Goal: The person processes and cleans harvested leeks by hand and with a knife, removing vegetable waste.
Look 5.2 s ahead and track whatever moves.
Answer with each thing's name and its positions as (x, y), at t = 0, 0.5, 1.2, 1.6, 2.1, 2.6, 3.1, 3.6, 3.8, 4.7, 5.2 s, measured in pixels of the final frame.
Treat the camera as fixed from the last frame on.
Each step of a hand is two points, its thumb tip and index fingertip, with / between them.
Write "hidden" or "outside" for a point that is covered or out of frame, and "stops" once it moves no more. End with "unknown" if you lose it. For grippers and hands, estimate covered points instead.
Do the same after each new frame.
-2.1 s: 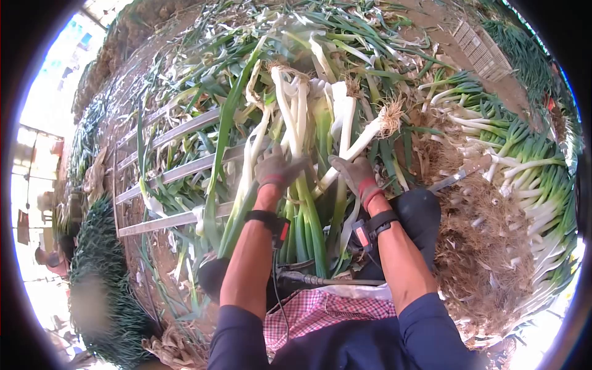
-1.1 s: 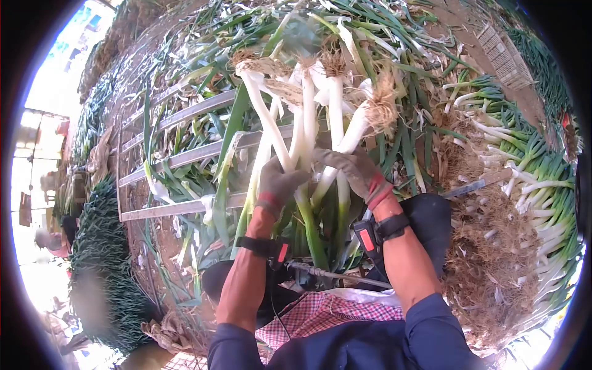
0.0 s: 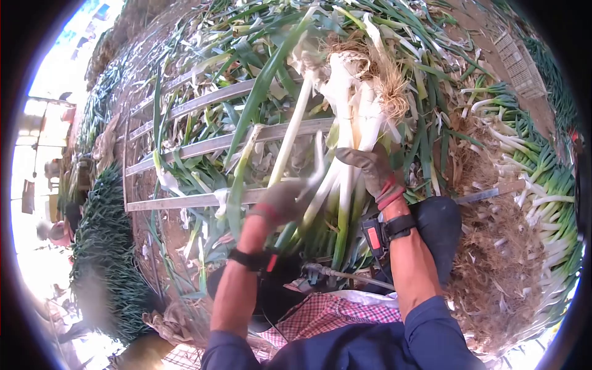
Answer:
bunch of leeks: (347, 157) (340, 153) hidden outside (176, 299) (184, 288) (193, 281) (187, 272) (183, 272) (204, 269) (231, 287)
peeled leek leaves with dry skins: hidden hidden hidden hidden hidden hidden (263, 115) (328, 279) (321, 144) (239, 175) (239, 175)
left hand: (305, 195)/(304, 180) (303, 164)/(304, 149) unknown

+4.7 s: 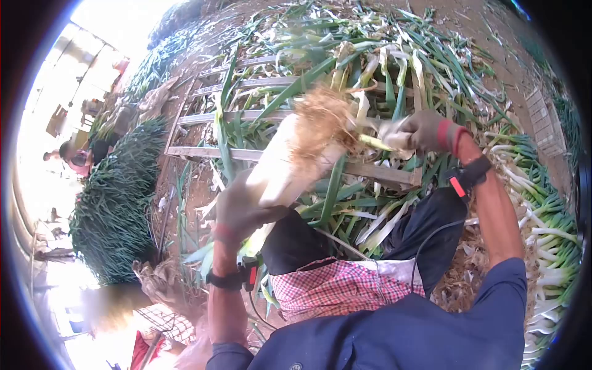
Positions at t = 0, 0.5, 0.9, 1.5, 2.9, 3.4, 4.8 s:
bunch of leeks: (273, 176) (281, 206) (258, 224) (268, 220) (268, 217) (260, 228) hidden
left hand: (284, 210)/(264, 172) (316, 207)/(296, 173) (325, 211)/(314, 165) (239, 206)/(238, 207) (241, 215)/(241, 214) (234, 259)/(239, 244) (496, 282)/(506, 269)
right hand: (405, 148)/(403, 139) (332, 186)/(290, 162) (350, 193)/(337, 171) (363, 208)/(351, 173) (368, 209)/(357, 172) (365, 209)/(351, 171) (503, 367)/outside

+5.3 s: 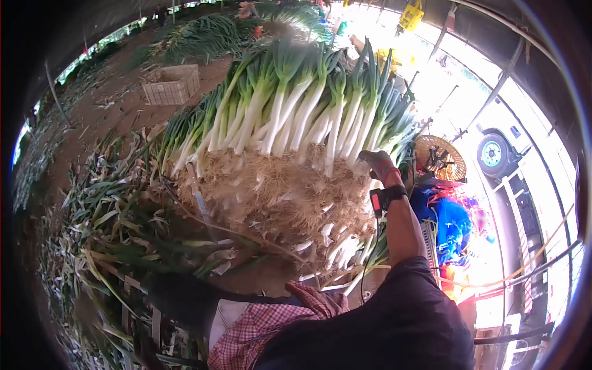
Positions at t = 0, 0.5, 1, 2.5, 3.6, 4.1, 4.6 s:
left hand: (142, 333)/(141, 328) (148, 337)/(151, 340) (163, 343)/(163, 344) outside/(151, 369) outside outside outside
right hand: (359, 152)/(364, 162) (371, 168)/(377, 167) (362, 152)/(374, 148) (86, 293)/(89, 295) outside (203, 324)/(210, 324) (214, 344)/(204, 342)

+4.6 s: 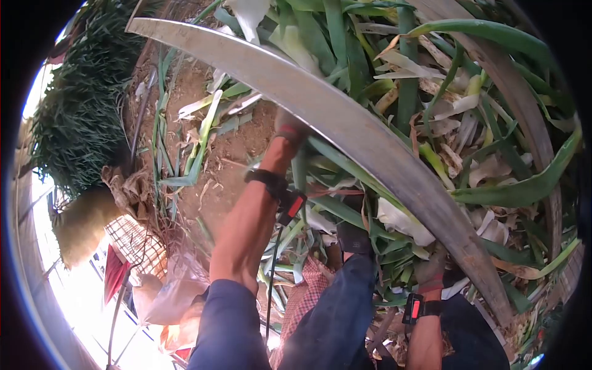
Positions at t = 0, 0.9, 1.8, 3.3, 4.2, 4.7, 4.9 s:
handful of leek leaf scraps: (356, 199) (370, 214) (372, 218) hidden hidden hidden hidden
long green leek leaves: hidden hidden hidden hidden (280, 238) (284, 225) (277, 187)
left hand: (320, 110)/(303, 96) (342, 120)/(339, 113) (386, 182)/(384, 166) unknown
right hand: (413, 254)/(425, 238) (417, 247)/(425, 236) (418, 215)/(425, 195) unknown

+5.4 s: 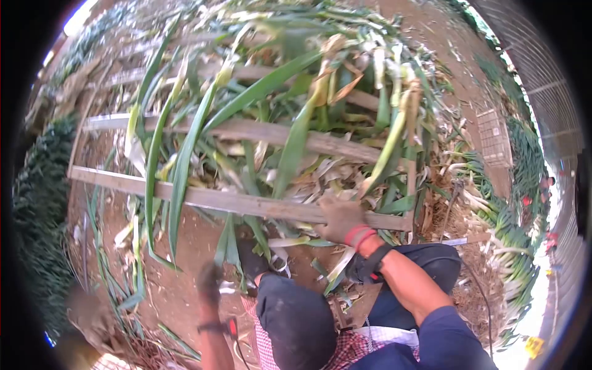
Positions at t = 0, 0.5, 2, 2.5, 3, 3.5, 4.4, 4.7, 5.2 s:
peeled leek leaves with dry skins: (342, 106) (342, 106) (304, 105) outside hidden hidden hidden hidden hidden
long green leek leaves with white ends: (176, 153) (176, 153) (176, 153) (176, 153) (191, 149) (213, 123) hidden hidden hidden
left hand: (213, 266)/(215, 270) (179, 275)/(170, 263) (233, 179)/(225, 177) (230, 179)/(222, 179) (227, 179)/(218, 181) (231, 178)/(223, 186) (261, 204)/(249, 190) (239, 246)/(234, 235) (335, 285)/(318, 265)
right hand: (316, 226)/(322, 204) (400, 149)/(408, 139) (308, 55)/(315, 57) (196, 42)/(198, 22) (156, 135)/(157, 113) (224, 95)/(236, 87) (414, 243)/(410, 221) (454, 256)/(453, 243) (463, 245)/(459, 238)

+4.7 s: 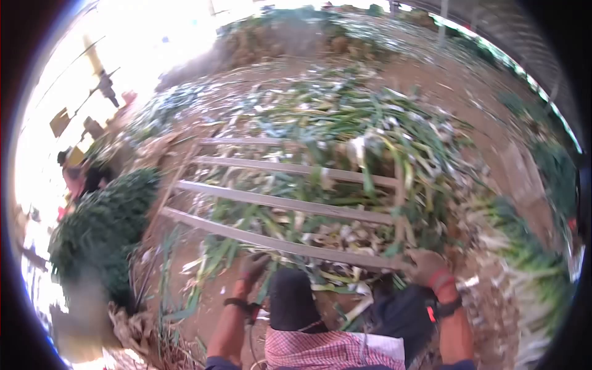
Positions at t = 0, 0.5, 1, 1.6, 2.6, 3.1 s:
left hand: (268, 256)/(268, 254) (307, 270)/(301, 260) (301, 274)/(297, 268) (296, 274)/(293, 267) (297, 274)/(295, 268) (296, 287)/(296, 280)
right hand: (402, 265)/(408, 259) (428, 263)/(431, 262) (438, 267)/(441, 266) (427, 273)/(433, 270) (443, 318)/(450, 306) (404, 285)/(409, 271)

